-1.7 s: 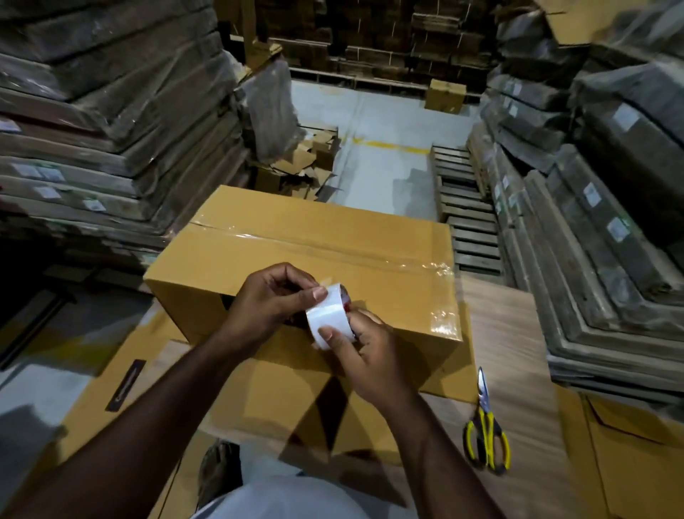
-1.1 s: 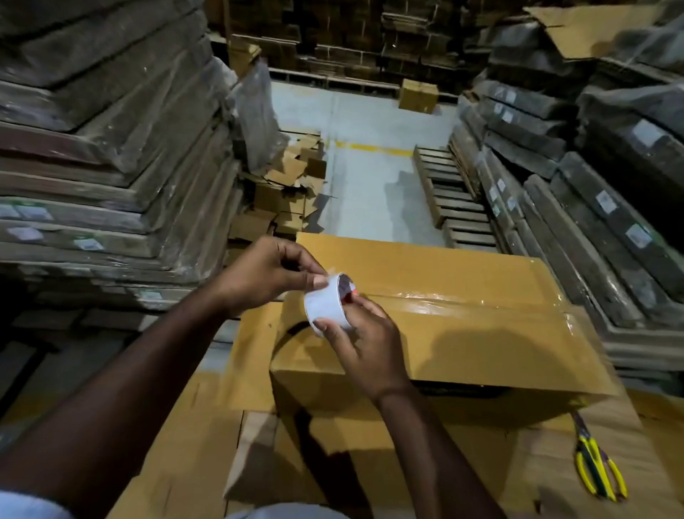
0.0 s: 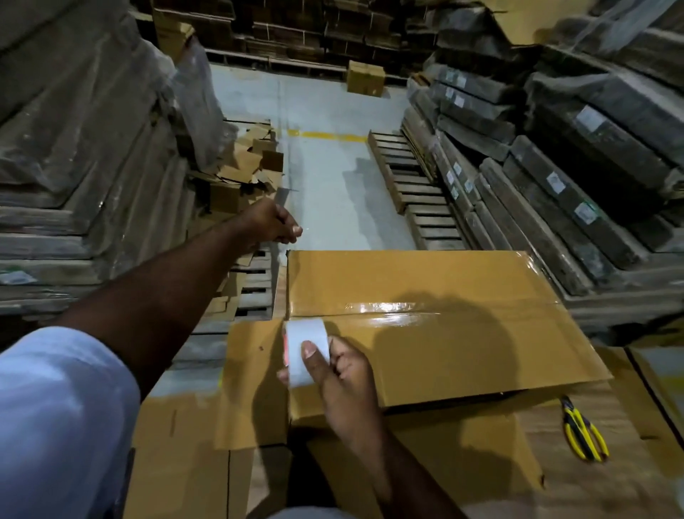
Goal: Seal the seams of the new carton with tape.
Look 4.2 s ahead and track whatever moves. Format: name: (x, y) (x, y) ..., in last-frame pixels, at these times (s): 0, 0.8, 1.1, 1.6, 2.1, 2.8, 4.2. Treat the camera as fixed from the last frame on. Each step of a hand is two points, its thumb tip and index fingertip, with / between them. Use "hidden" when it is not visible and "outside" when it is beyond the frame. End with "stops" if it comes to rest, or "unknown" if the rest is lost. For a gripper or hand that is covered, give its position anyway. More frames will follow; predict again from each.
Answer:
roll of clear packing tape: (307, 350) (308, 343) (309, 345) (308, 348) (315, 456) (317, 476) (320, 459)
left hand: (299, 234)/(296, 235) (296, 260)/(291, 261) (298, 261)/(299, 264) (305, 255)/(308, 251) (305, 256)/(307, 252) (306, 257)/(308, 254) (343, 264)/(312, 250)
right hand: (307, 342)/(298, 342) (310, 341)/(298, 344) (311, 345)/(302, 358) (311, 347)/(307, 371) (322, 432)/(307, 444) (323, 454)/(323, 483) (312, 474)/(308, 470)

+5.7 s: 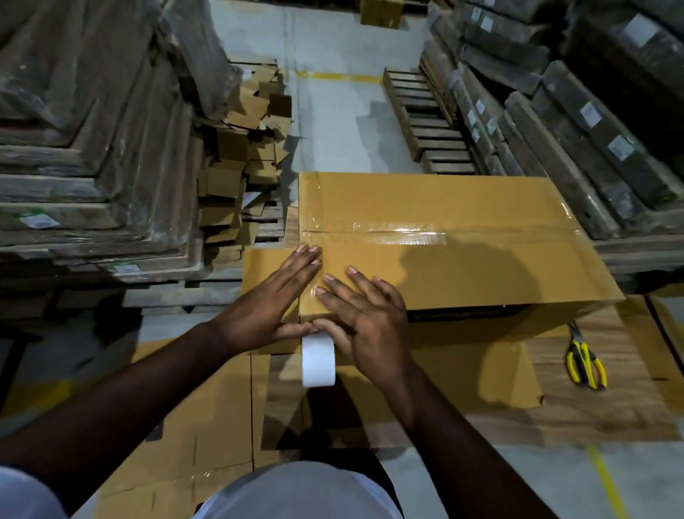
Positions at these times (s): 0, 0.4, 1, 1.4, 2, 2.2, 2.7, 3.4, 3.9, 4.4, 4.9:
roll of clear packing tape: (318, 361) (318, 361) (318, 361) (314, 351) (324, 351) (321, 353) (328, 350) (339, 349) (340, 357) (322, 361) (310, 374)
yellow-handled scissors: (582, 357) (582, 357) (582, 357) (582, 357) (582, 357) (582, 357) (582, 357) (575, 356) (548, 375) (450, 398) (407, 353)
left hand: (316, 324)/(316, 258) (312, 318)/(315, 254) (308, 317)/(304, 247) (305, 321)/(287, 280) (312, 319)/(313, 271) (312, 324)/(287, 289) (316, 323)/(302, 318) (319, 320)/(313, 319) (320, 323)/(322, 322) (319, 328)/(316, 329) (310, 329)/(311, 334)
right hand: (323, 313)/(324, 285) (317, 306)/(320, 277) (308, 311)/(306, 272) (325, 341)/(334, 337) (319, 341)/(332, 376) (317, 352)/(314, 365) (557, 348)/(544, 356) (557, 364)/(575, 381) (532, 380)/(544, 387) (449, 431)/(466, 428) (405, 371)/(429, 351)

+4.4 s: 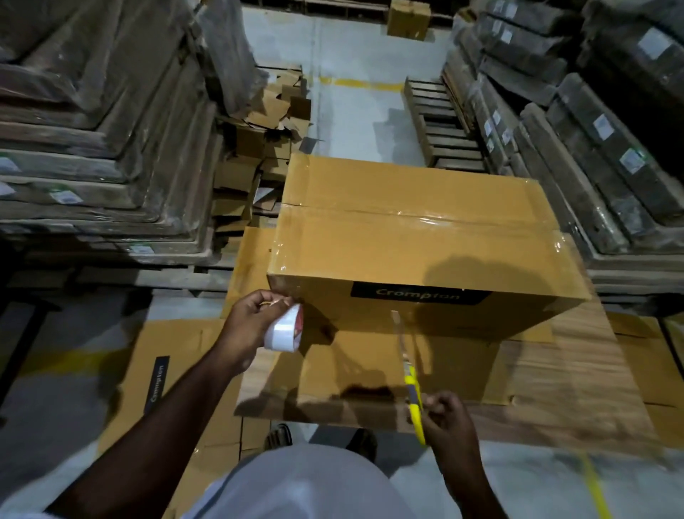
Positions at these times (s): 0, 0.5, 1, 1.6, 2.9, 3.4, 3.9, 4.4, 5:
roll of clear packing tape: (284, 327) (277, 335) (277, 336) (274, 334) (309, 360) (467, 383) (582, 374) (616, 377) (614, 405)
yellow-handled scissors: (410, 380) (364, 324) (331, 304) (327, 305) (387, 356) (583, 385) (600, 367) (607, 369) (607, 369)
left hand: (289, 300)/(288, 303) (280, 299)/(282, 306) (271, 294)/(279, 306) (273, 296)/(276, 309) (320, 327)/(317, 336) (475, 364)/(477, 366) (584, 353)/(587, 355) (615, 360)/(609, 359) (595, 359)/(594, 360)
right hand: (408, 413)/(424, 412) (357, 341)/(387, 328) (322, 316)/(354, 330) (321, 317)/(341, 327) (379, 384)/(414, 370) (580, 396)/(600, 412) (613, 378)/(618, 381) (630, 380)/(611, 374) (609, 380)/(626, 411)

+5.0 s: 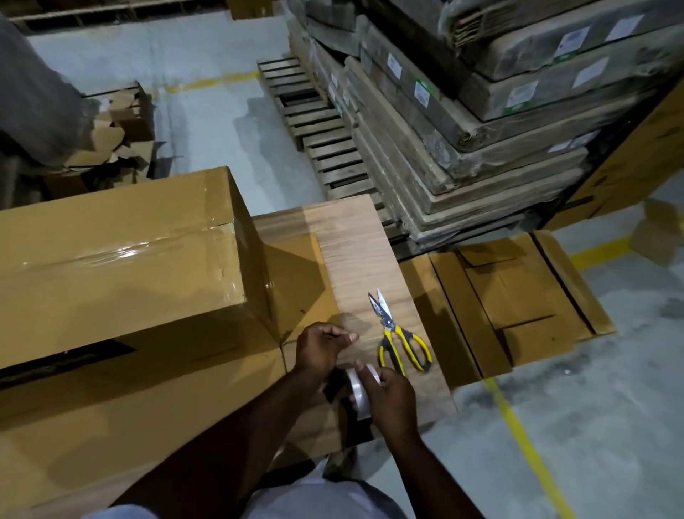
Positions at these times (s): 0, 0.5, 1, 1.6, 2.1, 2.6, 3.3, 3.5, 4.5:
brown Crompton cardboard carton: (112, 294) (112, 294) (112, 294) (112, 294) (112, 294) (112, 294) (112, 294) (112, 294) (128, 288)
left hand: (355, 340)/(349, 343) (352, 353)/(348, 354) (342, 336)/(332, 336) (300, 335)/(310, 330) outside outside outside outside outside
right hand: (358, 363)/(372, 394) (360, 376)/(369, 403) (357, 381)/(366, 405) (319, 349)/(322, 333) outside outside outside/(49, 257) (82, 269)/(134, 233) (166, 184)/(216, 161)

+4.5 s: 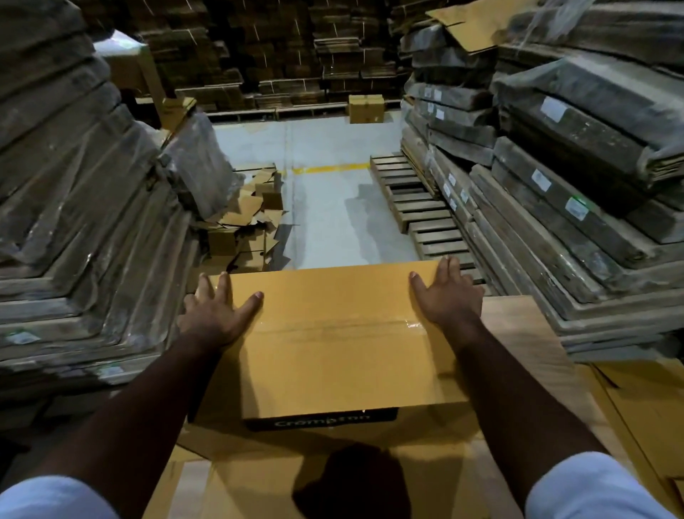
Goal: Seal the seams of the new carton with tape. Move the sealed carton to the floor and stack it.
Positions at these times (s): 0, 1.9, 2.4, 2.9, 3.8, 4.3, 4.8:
brown Crompton cardboard carton: (337, 353) hidden hidden (329, 334) (314, 327) (346, 326) (351, 334)

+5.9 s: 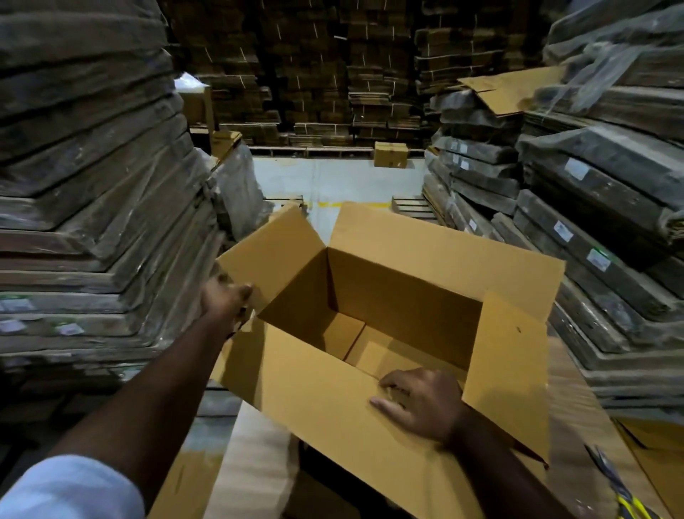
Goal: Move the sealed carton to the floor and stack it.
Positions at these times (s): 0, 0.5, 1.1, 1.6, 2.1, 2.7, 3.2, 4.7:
brown Crompton cardboard carton: (390, 353) (400, 351) (401, 342) (409, 339) (409, 349) (397, 361) (396, 379) outside
left hand: (253, 284)/(238, 277) (314, 345)/(302, 320) (345, 310)/(340, 305) (397, 266)/(391, 217) (411, 304)/(404, 289) (403, 303)/(365, 282) (375, 332)/(354, 324) outside
right hand: (373, 396)/(379, 383) (403, 485)/(380, 406) (446, 334)/(464, 324) (443, 345)/(446, 338) (484, 326)/(485, 335) (414, 390)/(493, 435) (432, 388)/(451, 413) outside

